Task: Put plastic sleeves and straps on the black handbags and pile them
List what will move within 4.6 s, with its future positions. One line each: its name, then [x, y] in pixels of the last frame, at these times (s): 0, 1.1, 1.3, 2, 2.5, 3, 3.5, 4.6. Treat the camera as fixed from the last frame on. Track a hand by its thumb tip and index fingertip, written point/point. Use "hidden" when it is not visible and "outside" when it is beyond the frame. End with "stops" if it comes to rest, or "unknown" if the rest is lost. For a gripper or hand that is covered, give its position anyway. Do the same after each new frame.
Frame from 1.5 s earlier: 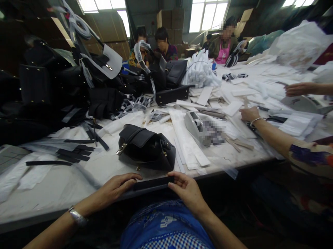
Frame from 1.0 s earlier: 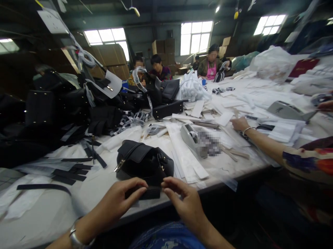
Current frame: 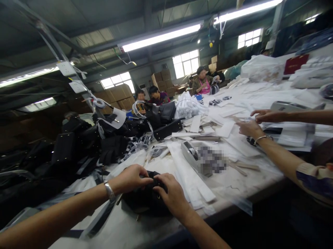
black strap in clear plastic sleeve: [103, 214] [111, 196] [110, 192] [113, 203] [115, 201] [119, 202] [118, 211] [119, 189]
left hand: [153, 180]/[146, 187] [158, 190]/[158, 181] [156, 192]/[156, 182] [150, 197]/[150, 190] [152, 198]/[152, 190] [154, 191]/[152, 186] [156, 194]/[149, 182] [151, 185]/[151, 168]
right hand: [156, 188]/[154, 178] [159, 188]/[159, 182] [159, 190]/[159, 184] [183, 190]/[182, 192] [163, 192]/[163, 192] [160, 192]/[161, 191] [158, 195]/[160, 194] [161, 189]/[163, 190]

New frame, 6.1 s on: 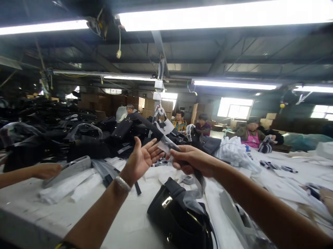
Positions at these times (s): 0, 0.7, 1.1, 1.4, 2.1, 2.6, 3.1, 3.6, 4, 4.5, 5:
black handbag with gold clasp: [180, 216] [180, 216] [181, 218] [178, 217] [174, 229] [176, 225] [176, 225] [176, 234] [182, 230] [178, 232] [172, 228]
black strap in clear plastic sleeve: [190, 166] [231, 171] [248, 223] [224, 212] [209, 231] [209, 243] [210, 244] [217, 247] [222, 246] [215, 240] [210, 237]
left hand: [141, 137]/[160, 140] [179, 90]/[187, 91] [173, 180]/[185, 178] [180, 186]/[187, 185] [176, 207]/[175, 207] outside [130, 191]/[131, 190] [176, 217]/[176, 216] [172, 192]/[172, 179] [160, 185]/[157, 176] [157, 182]/[159, 178]
right hand: [170, 151]/[169, 159] [209, 122]/[190, 127] [201, 194]/[202, 205] [189, 221]/[190, 234] [185, 198]/[180, 202] [187, 197]/[183, 204] [189, 198]/[185, 204] [195, 197]/[189, 195] [197, 200]/[190, 205] [186, 210]/[183, 217] [180, 210]/[177, 222]

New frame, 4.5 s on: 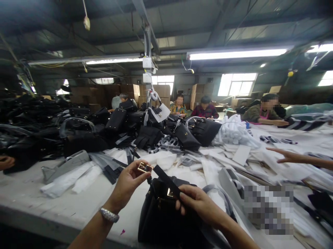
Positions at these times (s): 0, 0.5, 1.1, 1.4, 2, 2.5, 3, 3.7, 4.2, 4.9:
black handbag with gold clasp: [169, 218] [163, 214] [166, 223] [167, 223] [171, 226] [170, 219] [163, 224] [167, 229] [170, 230] [165, 227]
black strap in clear plastic sleeve: [208, 221] [203, 219] [201, 229] [205, 232] [209, 232] [203, 209] [181, 196] [175, 157] [193, 178] [187, 184]
left hand: [151, 173]/[148, 164] [147, 170]/[151, 165] [166, 185]/[165, 177] [162, 187]/[165, 177] [168, 178]/[172, 169] [148, 166]/[150, 161] [158, 170]/[161, 168] [169, 173]/[173, 168] [175, 186]/[175, 174] [170, 185]/[172, 188]
right hand: [179, 195]/[176, 201] [172, 196]/[171, 206] [167, 184]/[162, 185] [166, 186]/[162, 189] [171, 176]/[168, 172] [185, 196]/[174, 180] [153, 169]/[152, 155] [197, 121]/[189, 120] [193, 178]/[190, 171] [193, 180]/[189, 176]

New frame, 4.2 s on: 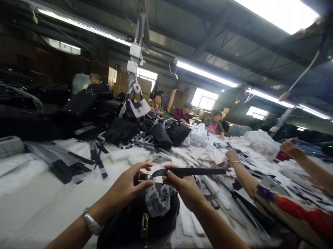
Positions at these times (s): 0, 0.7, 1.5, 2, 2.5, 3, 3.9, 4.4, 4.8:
black handbag with gold clasp: [143, 221] [139, 219] [133, 221] [133, 222] [132, 219] [130, 223] [149, 214] [143, 213] [139, 210]
black strap in clear plastic sleeve: [169, 172] [164, 177] [157, 178] [154, 175] [146, 166] [145, 177] [149, 211] [145, 190] [140, 191]
left hand: [153, 180]/[153, 169] [149, 179]/[149, 182] [149, 183]/[146, 184] [150, 184]/[146, 180] [141, 186]/[143, 175] [136, 183]/[135, 168] [137, 182]/[133, 168] [96, 206]/[103, 199] [132, 178]/[137, 172]
right hand: [170, 172]/[167, 167] [170, 174]/[166, 171] [155, 176]/[151, 176] [148, 178]/[144, 177] [175, 125]/[173, 123] [157, 154]/[164, 165] [139, 184]/[134, 176] [144, 180]/[141, 172] [136, 183]/[137, 163]

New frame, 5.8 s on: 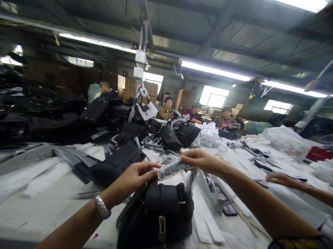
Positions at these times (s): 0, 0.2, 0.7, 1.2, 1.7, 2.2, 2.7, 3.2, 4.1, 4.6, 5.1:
black handbag with gold clasp: [157, 216] [157, 216] [156, 217] [154, 217] [150, 216] [142, 220] [141, 222] [141, 220] [140, 220] [123, 221] [152, 214]
black strap in clear plastic sleeve: [174, 167] [176, 167] [174, 168] [169, 174] [172, 166] [166, 170] [168, 173] [169, 171] [169, 170] [137, 183] [149, 161]
left hand: [159, 173]/[163, 169] [160, 177]/[163, 170] [160, 178]/[162, 161] [160, 179]/[165, 162] [155, 169]/[160, 168] [143, 182]/[148, 181] [131, 202]/[135, 196] [129, 201]/[132, 200] [130, 201]/[133, 202] [116, 179]/[122, 179] [140, 197]/[141, 188]
right hand: [180, 159]/[182, 168] [184, 158]/[185, 165] [172, 173]/[164, 169] [173, 179]/[161, 173] [172, 188]/[163, 182] [151, 185]/[149, 187] [138, 205]/[140, 201] [139, 204]/[140, 210] [137, 202]/[137, 207] [122, 191]/[117, 174] [149, 122]/[144, 126]

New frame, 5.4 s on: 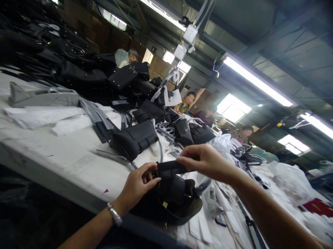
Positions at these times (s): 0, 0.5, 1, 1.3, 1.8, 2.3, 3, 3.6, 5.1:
black handbag with gold clasp: [169, 197] [168, 197] [169, 198] [169, 196] [168, 197] [163, 198] [165, 196] [166, 195] [181, 209]
black strap in clear plastic sleeve: [185, 167] [174, 173] [165, 174] [165, 173] [162, 172] [183, 174] [180, 166] [177, 168] [202, 172]
left hand: [159, 178]/[158, 168] [159, 179]/[157, 167] [160, 181]/[159, 170] [160, 179]/[159, 168] [160, 180]/[160, 172] [156, 175]/[155, 173] [136, 179]/[132, 183] [120, 183]/[119, 181] [203, 201]/[200, 201]
right hand: [181, 158]/[184, 165] [170, 170]/[173, 174] [161, 170]/[166, 171] [166, 168]/[168, 170] [162, 170]/[166, 172] [160, 179]/[161, 171] [163, 180]/[163, 172] [184, 172]/[181, 165] [217, 198]/[214, 211]

